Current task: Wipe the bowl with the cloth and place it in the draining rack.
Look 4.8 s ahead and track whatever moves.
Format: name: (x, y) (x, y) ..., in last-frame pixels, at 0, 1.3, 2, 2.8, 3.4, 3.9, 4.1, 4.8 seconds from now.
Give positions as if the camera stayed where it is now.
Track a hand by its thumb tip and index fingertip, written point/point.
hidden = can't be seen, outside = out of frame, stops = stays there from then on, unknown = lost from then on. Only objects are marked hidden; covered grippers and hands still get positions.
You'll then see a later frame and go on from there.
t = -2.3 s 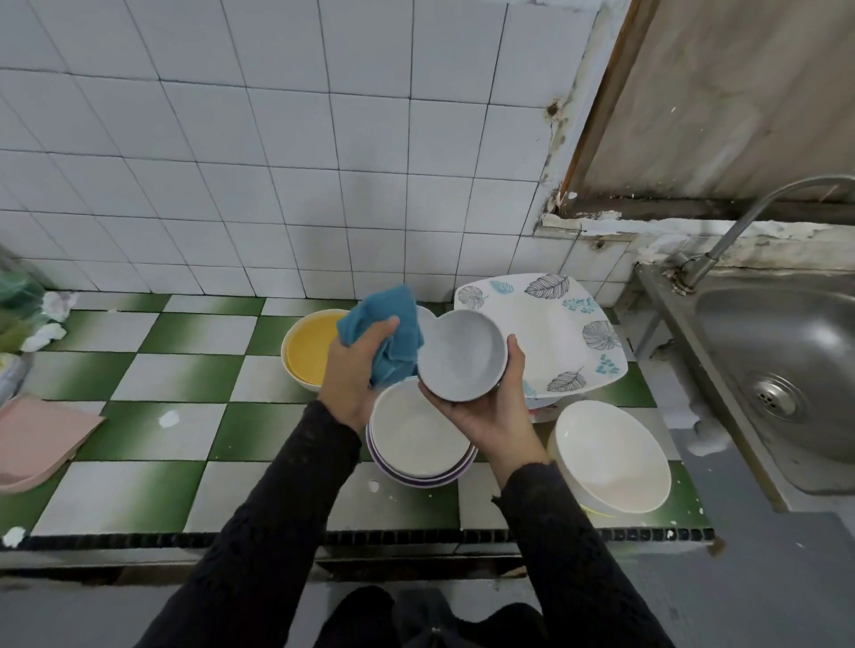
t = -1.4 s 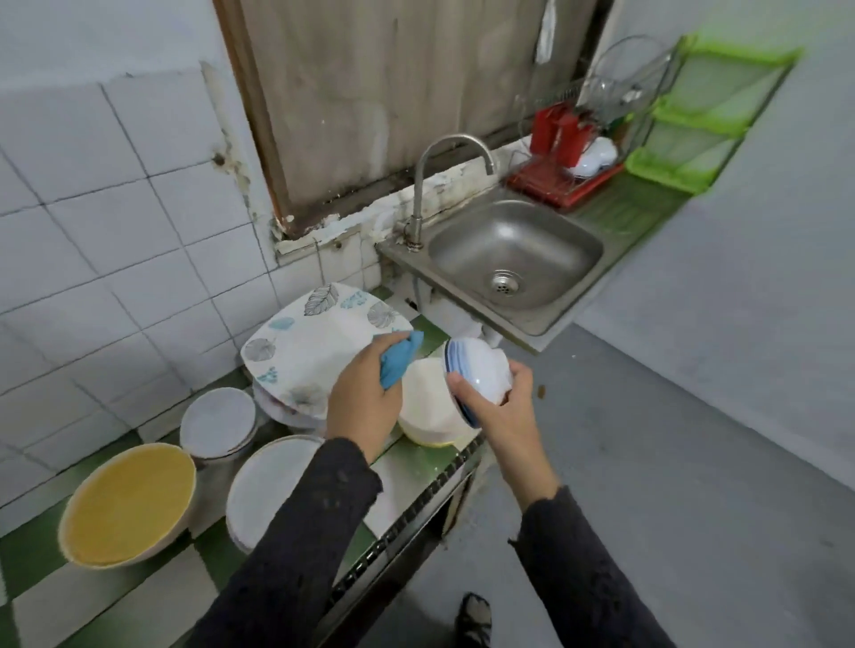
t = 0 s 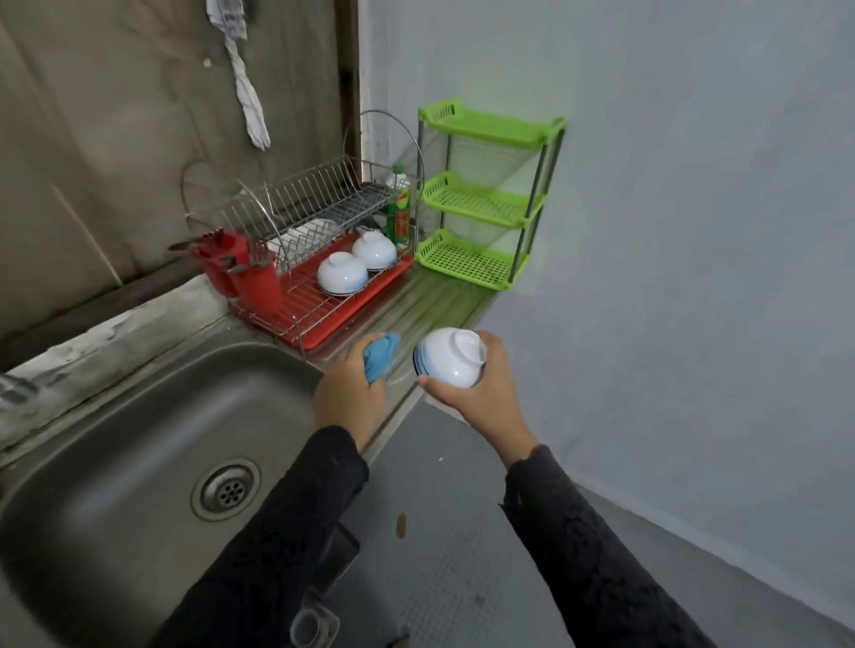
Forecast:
blue cloth: (379, 357) (270, 347) (269, 364) (70, 626) outside hidden hidden hidden
small white bowl with blue bands: (449, 359) (302, 290) (304, 293) (304, 293) hidden hidden hidden hidden
left hand: (371, 375)/(386, 338) (272, 362)/(262, 335) (273, 383)/(260, 354) outside/(42, 615) outside unknown
right hand: (420, 379)/(464, 340) (292, 310)/(305, 273) (307, 322)/(304, 291) (161, 532)/(141, 491) outside outside outside outside

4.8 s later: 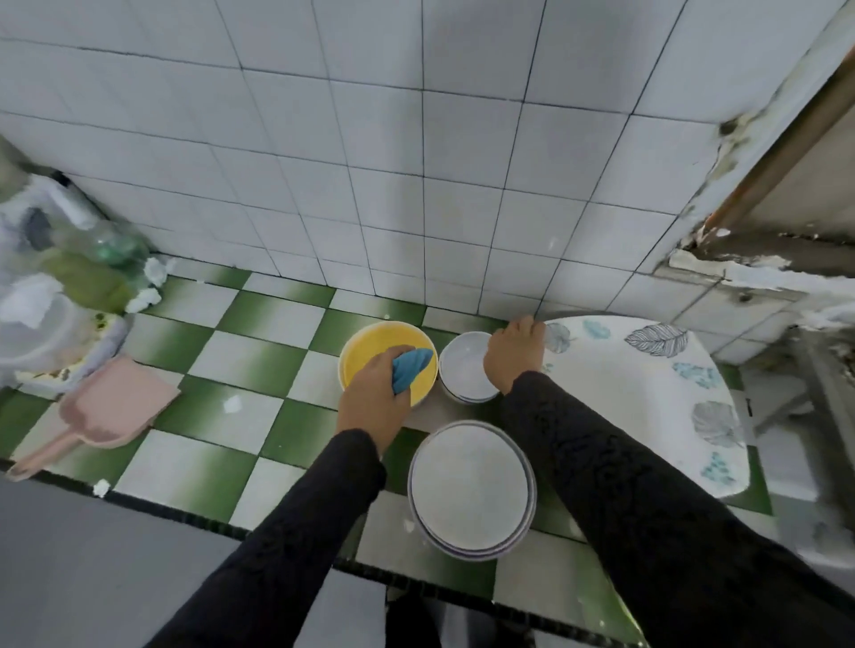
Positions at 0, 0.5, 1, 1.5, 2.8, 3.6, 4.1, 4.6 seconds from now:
blue cloth: (409, 367) (412, 367) (408, 367) (491, 362) (548, 373) (529, 371) (550, 360) (539, 387)
small white bowl with blue bands: (470, 365) (465, 366) (477, 353) (506, 375) (541, 365) (551, 381) (529, 356) (546, 378)
left hand: (406, 381)/(414, 352) (408, 382)/(414, 352) (409, 377)/(407, 371) (489, 393)/(490, 346) (557, 358)/(555, 342) (532, 405)/(539, 348) (578, 344)/(574, 333) (537, 416)/(552, 365)
right hand: (501, 347)/(509, 343) (485, 340)/(489, 332) (502, 336)/(501, 321) (522, 359)/(500, 361) (583, 348)/(528, 347) (588, 360)/(539, 362) (574, 346)/(541, 346) (580, 356)/(549, 353)

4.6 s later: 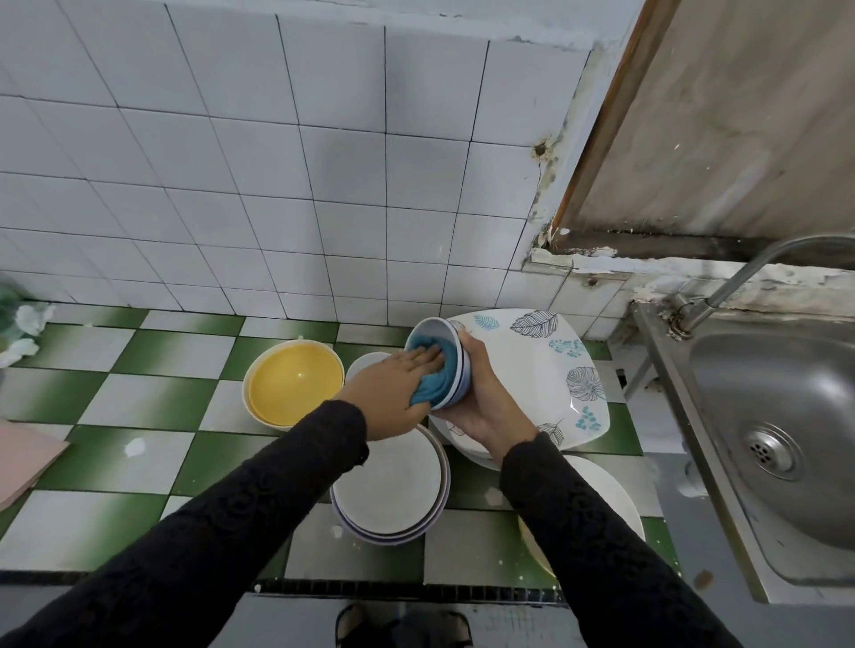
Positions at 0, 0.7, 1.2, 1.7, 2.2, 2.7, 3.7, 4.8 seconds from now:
blue cloth: (434, 370) (434, 382) (381, 347) (413, 325) (442, 324) (395, 341) (421, 319) (406, 328)
small white bowl with blue bands: (440, 362) (454, 355) (447, 339) (436, 352) (450, 359) (439, 330) (436, 358) (443, 345)
left hand: (434, 394)/(443, 351) (456, 401)/(458, 375) (400, 342)/(400, 329) (427, 322)/(414, 300) (454, 340)/(459, 313) (398, 329)/(393, 314) (432, 337)/(438, 302) (414, 319)/(411, 298)
right hand: (460, 337)/(440, 341) (476, 323)/(435, 354) (485, 340)/(473, 331) (433, 333)/(419, 335) (447, 347)/(433, 331) (458, 325)/(452, 318) (437, 331)/(423, 329) (475, 334)/(462, 327)

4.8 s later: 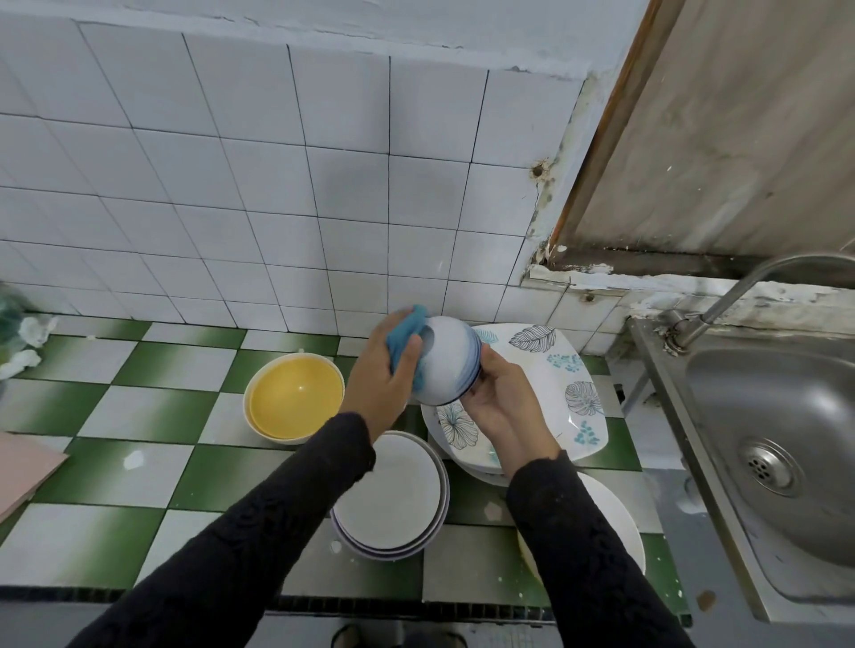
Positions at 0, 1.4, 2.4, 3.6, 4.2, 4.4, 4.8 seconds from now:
blue cloth: (407, 342) (412, 336) (487, 425) outside outside outside outside
small white bowl with blue bands: (444, 359) (463, 376) (492, 397) outside outside outside outside
left hand: (415, 333)/(412, 312) (422, 347)/(400, 308) (481, 396)/(489, 398) outside outside outside outside
right hand: (475, 348)/(462, 341) (503, 345)/(447, 368) (525, 373)/(479, 388) outside outside outside outside

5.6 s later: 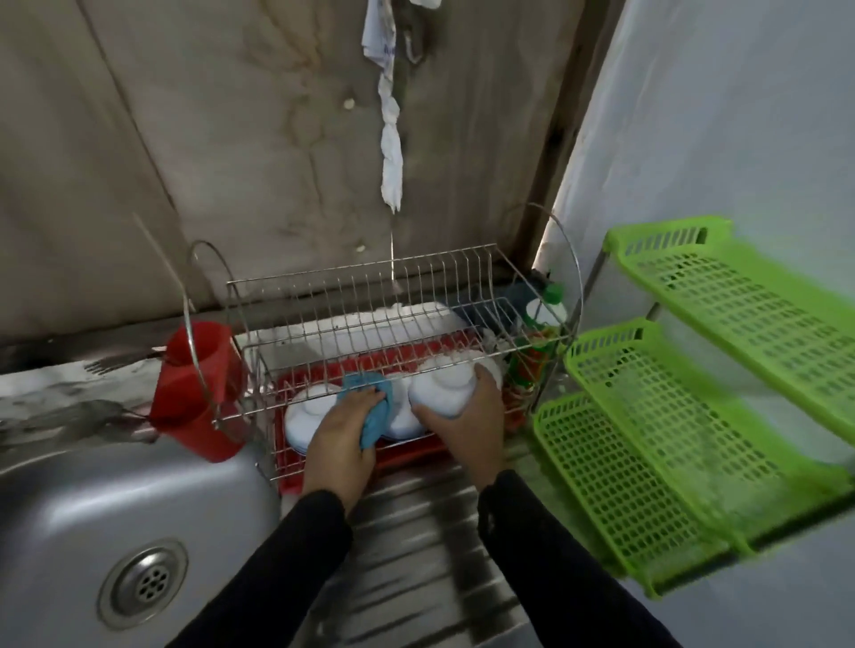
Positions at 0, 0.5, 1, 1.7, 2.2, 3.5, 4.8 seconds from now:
blue cloth: (370, 405) (370, 400) (371, 395) (247, 509) outside hidden outside
small white bowl with blue bands: (444, 386) (424, 367) (407, 351) (409, 345) (409, 345) hidden hidden

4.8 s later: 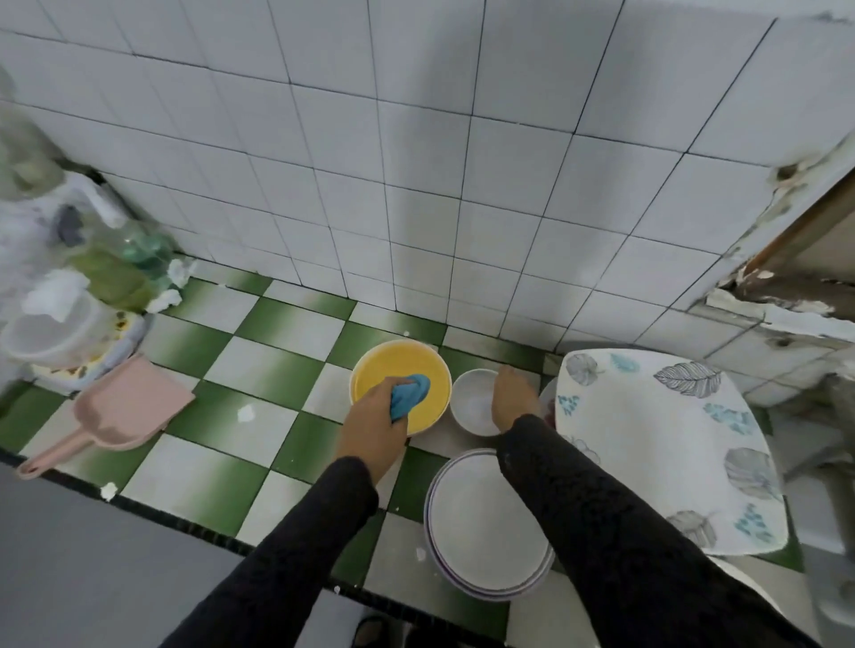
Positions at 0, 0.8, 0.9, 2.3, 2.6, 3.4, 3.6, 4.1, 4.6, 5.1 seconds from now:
blue cloth: (409, 395) (386, 400) (393, 412) (559, 467) (553, 481) (500, 407) (516, 418) (514, 436) (529, 476) (510, 471)
small white bowl with blue bands: (481, 401) (486, 393) (492, 412) (533, 427) (537, 426) (535, 436) (512, 435) (516, 434) (541, 429) (570, 469)
left hand: (405, 409)/(413, 386) (386, 399)/(386, 390) (394, 411)/(394, 401) (581, 437)/(578, 412) (568, 521)/(575, 482) (494, 414)/(504, 386) (507, 453)/(527, 388) (509, 461)/(518, 446) (540, 515)/(538, 490) (553, 504)/(551, 481)
right hand: (498, 403)/(507, 379) (506, 430)/(502, 413) (499, 451)/(498, 425) (576, 422)/(527, 409) (583, 416)/(560, 402) (583, 418)/(516, 410) (554, 420)/(489, 413) (553, 422)/(511, 411) (579, 416)/(546, 409) (616, 437)/(535, 431)

